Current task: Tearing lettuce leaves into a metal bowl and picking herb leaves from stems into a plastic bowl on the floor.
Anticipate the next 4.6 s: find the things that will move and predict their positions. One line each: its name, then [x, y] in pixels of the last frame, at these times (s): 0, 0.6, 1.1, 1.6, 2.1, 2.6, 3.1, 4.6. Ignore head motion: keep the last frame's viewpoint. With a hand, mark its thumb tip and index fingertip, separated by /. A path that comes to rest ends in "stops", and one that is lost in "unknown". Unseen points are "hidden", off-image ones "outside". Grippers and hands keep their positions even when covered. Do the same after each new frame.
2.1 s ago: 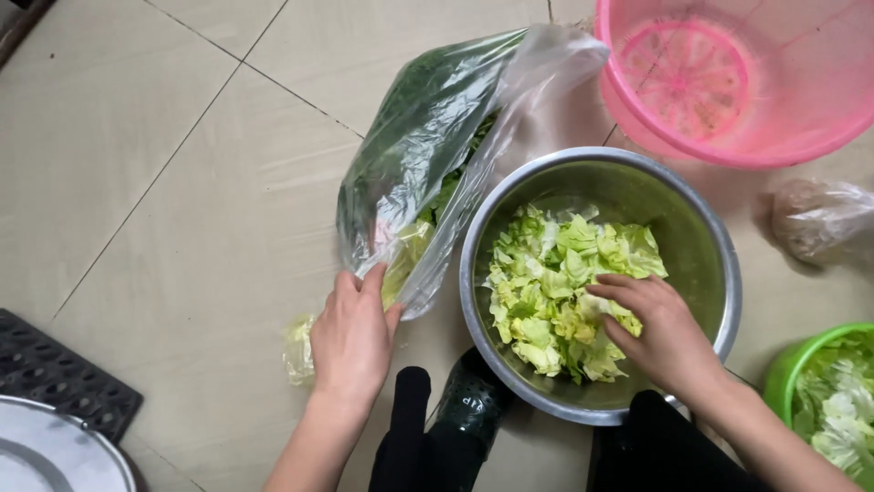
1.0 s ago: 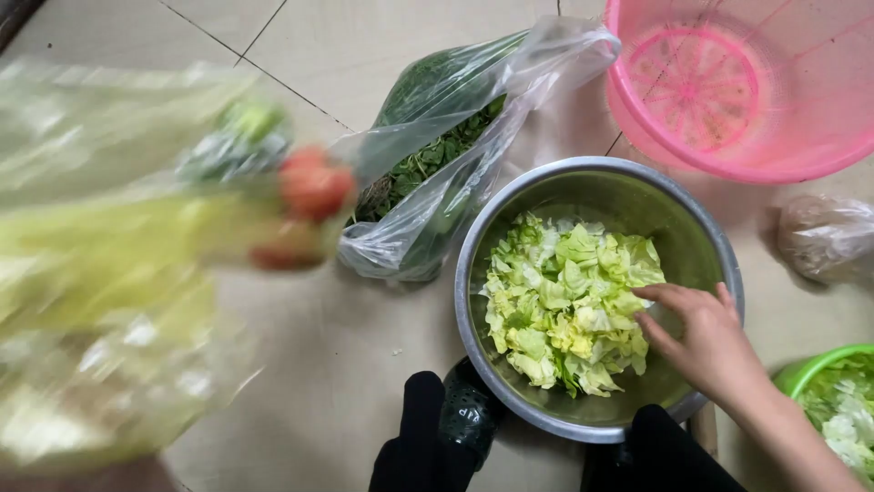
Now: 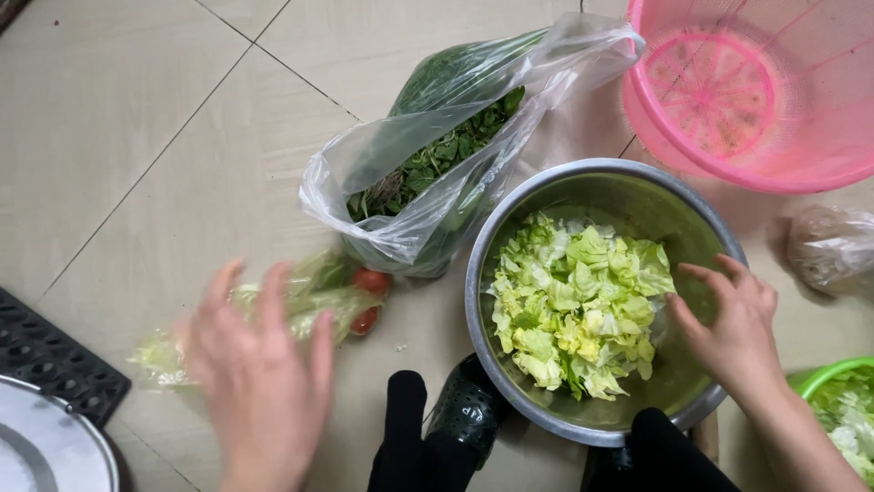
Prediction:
clear plastic bag of herbs: [440, 157] [440, 169] [448, 173] [441, 174] [438, 166] [447, 154] [443, 159] [351, 175]
metal bowl of torn lettuce: [606, 301] [608, 298] [612, 300] [611, 298] [606, 298] [604, 297] [604, 298] [644, 167]
left hand: [334, 313]/[290, 264] [429, 304]/[449, 274] [427, 313]/[456, 275] [422, 311]/[450, 267] [421, 284]/[461, 231] [416, 235]/[399, 213] [403, 269]/[364, 157] [306, 230]/[299, 198]
right hand: [672, 304]/[686, 275] [716, 308]/[721, 307] [713, 313]/[719, 316] [710, 308]/[715, 319] [708, 307]/[712, 318] [707, 305]/[706, 320] [705, 307]/[702, 321] [742, 262]/[719, 260]

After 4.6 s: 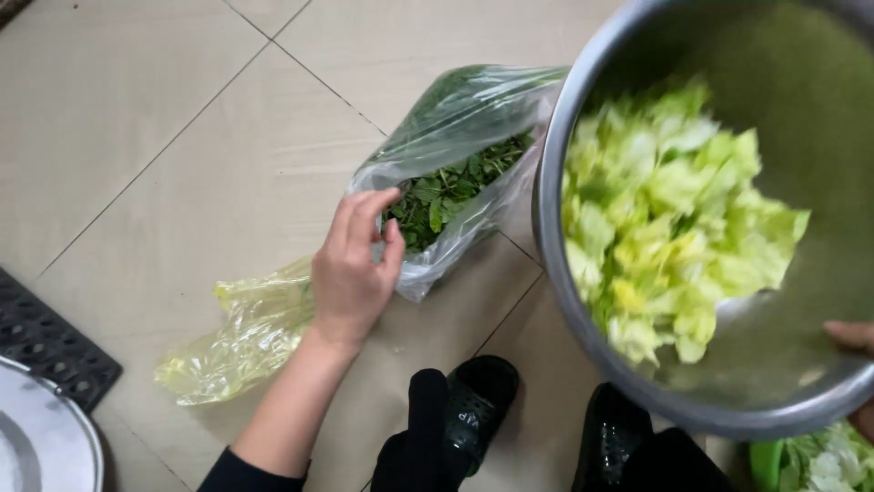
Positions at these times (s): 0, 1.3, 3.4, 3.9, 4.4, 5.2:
clear plastic bag of herbs: [457, 178] [518, 210] outside stops
metal bowl of torn lettuce: [731, 212] [277, 138] hidden hidden hidden [338, 167]
large green plastic colander: [813, 461] [813, 461] hidden hidden outside hidden
pile of lettuce scraps: [828, 462] [828, 462] outside outside stops
left hand: [391, 225]/[394, 193] [559, 440]/[569, 370] unknown
right hand: [831, 328]/[800, 322] [425, 233]/[427, 221] unknown

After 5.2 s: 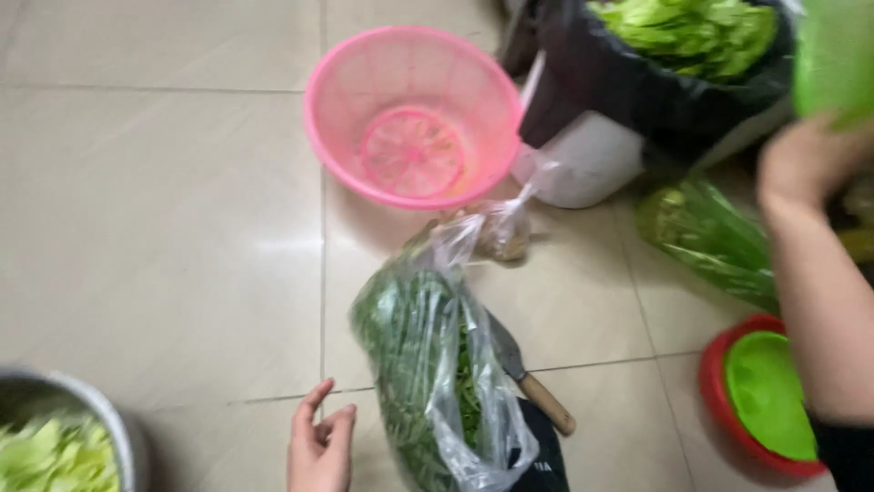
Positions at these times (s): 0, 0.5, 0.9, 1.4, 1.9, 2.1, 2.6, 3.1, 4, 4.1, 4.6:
clear plastic bag of herbs: [437, 369] [437, 369] [437, 369] [429, 402] [413, 398] [418, 384] [418, 400] [397, 406] [356, 409] stops
large green plastic colander: [836, 57] [321, 329] [225, 372] [225, 372] [225, 372] [225, 372] [225, 372] [225, 372] [213, 361] [213, 379] [163, 425]
leafy mint sprig: hidden hidden hidden hidden hidden hidden hidden hidden [411, 369] [408, 372] [434, 356]
left hand: [354, 424]/[335, 393] [305, 433]/[305, 416] [312, 433]/[319, 425] [383, 468]/[388, 404] [364, 428]/[362, 418] [405, 489]/[342, 416] [355, 427]/[339, 408] [376, 445]/[353, 380] [280, 446]/[255, 406] [288, 459]/[268, 417] [342, 440]/[335, 425]
right hand: [827, 112]/[837, 113] [404, 395]/[401, 342] [517, 412]/[496, 416] outside [420, 292]/[376, 303] [427, 278]/[391, 285] [494, 312]/[484, 297] [469, 338]/[465, 328] [442, 376]/[439, 370] [450, 371]/[442, 368] [459, 372]/[434, 355]

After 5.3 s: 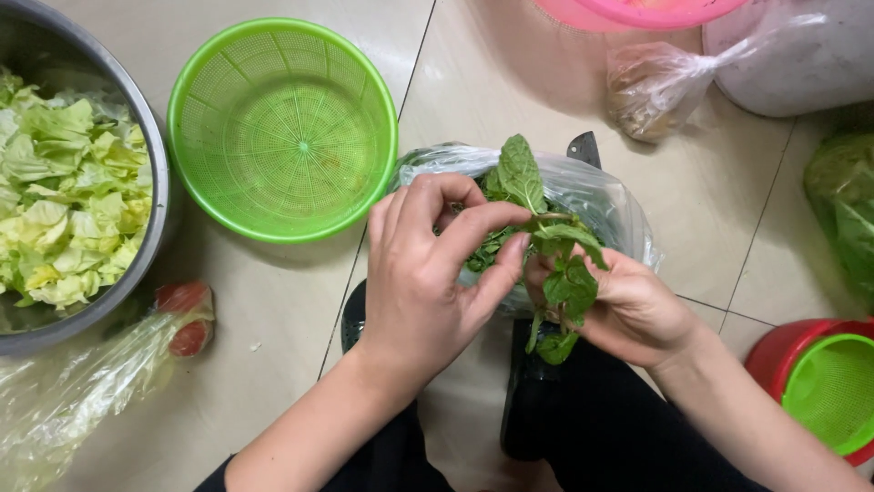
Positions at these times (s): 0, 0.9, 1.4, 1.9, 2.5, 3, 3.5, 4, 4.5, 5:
leafy mint sprig: [549, 246] [545, 265] [533, 242] [542, 215] [522, 232] [508, 239] [511, 229] [510, 232] stops
left hand: [519, 241]/[517, 212] [521, 257]/[511, 237] [463, 208]/[462, 205] [445, 217]/[452, 206] [495, 250]/[498, 249] [466, 243]/[457, 237] [355, 166]/[357, 156] [454, 242]/[479, 218] [444, 240]/[456, 222] [452, 233]/[454, 223]
right hand: [577, 270]/[547, 259] [558, 290]/[524, 272] [559, 268]/[534, 260] [555, 259]/[540, 225] [538, 272]/[530, 256] [536, 272]/[528, 259] [539, 267]/[528, 261] stops

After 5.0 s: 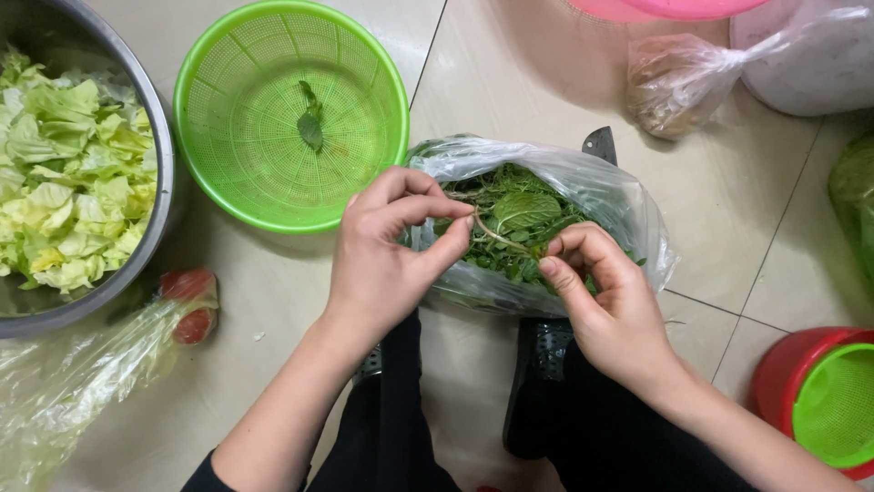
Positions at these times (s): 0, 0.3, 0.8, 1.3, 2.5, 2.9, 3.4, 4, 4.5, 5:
leafy mint sprig: [522, 235] [532, 233] [526, 244] [517, 255] [525, 265] [525, 279] [513, 275] [526, 265] [529, 271] [528, 279]
left hand: [464, 227]/[466, 217] [382, 171]/[383, 159] [476, 248]/[494, 230] [462, 242]/[471, 226] [504, 258]/[509, 246] [504, 281]/[506, 273] [507, 283]/[503, 270] [493, 254]/[512, 235] [494, 247]/[503, 229] [508, 251]/[510, 234]
right hand: [547, 267]/[545, 261] [552, 264]/[550, 257] [551, 261]/[553, 250] [547, 263]/[544, 260] [543, 269]/[531, 268] [535, 275]/[524, 271] [521, 286]/[519, 271] [536, 272]/[534, 257] [536, 277]/[524, 259] [535, 277]/[519, 261]

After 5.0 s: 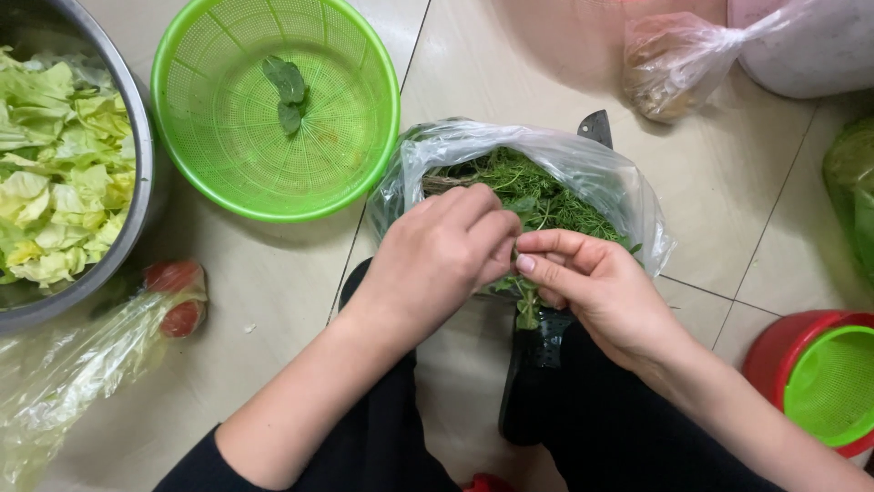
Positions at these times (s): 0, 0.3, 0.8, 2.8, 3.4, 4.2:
small green plastic strainer: [830, 384] [830, 384] [830, 384] [872, 404] [816, 338] [638, 12]
leafy mint sprig: [524, 271] [522, 266] [526, 262] [847, 388] [860, 367] [566, 56]
left hand: [503, 242]/[505, 225] [476, 226]/[483, 219] [499, 281]/[513, 268] [302, 202]/[280, 158] [369, 236]/[356, 192] [387, 248]/[371, 196]
right hand: [531, 267]/[515, 251] [536, 258]/[520, 242] [539, 253]/[530, 248] [823, 386]/[807, 391] [807, 369]/[819, 375] [567, 123]/[572, 99]

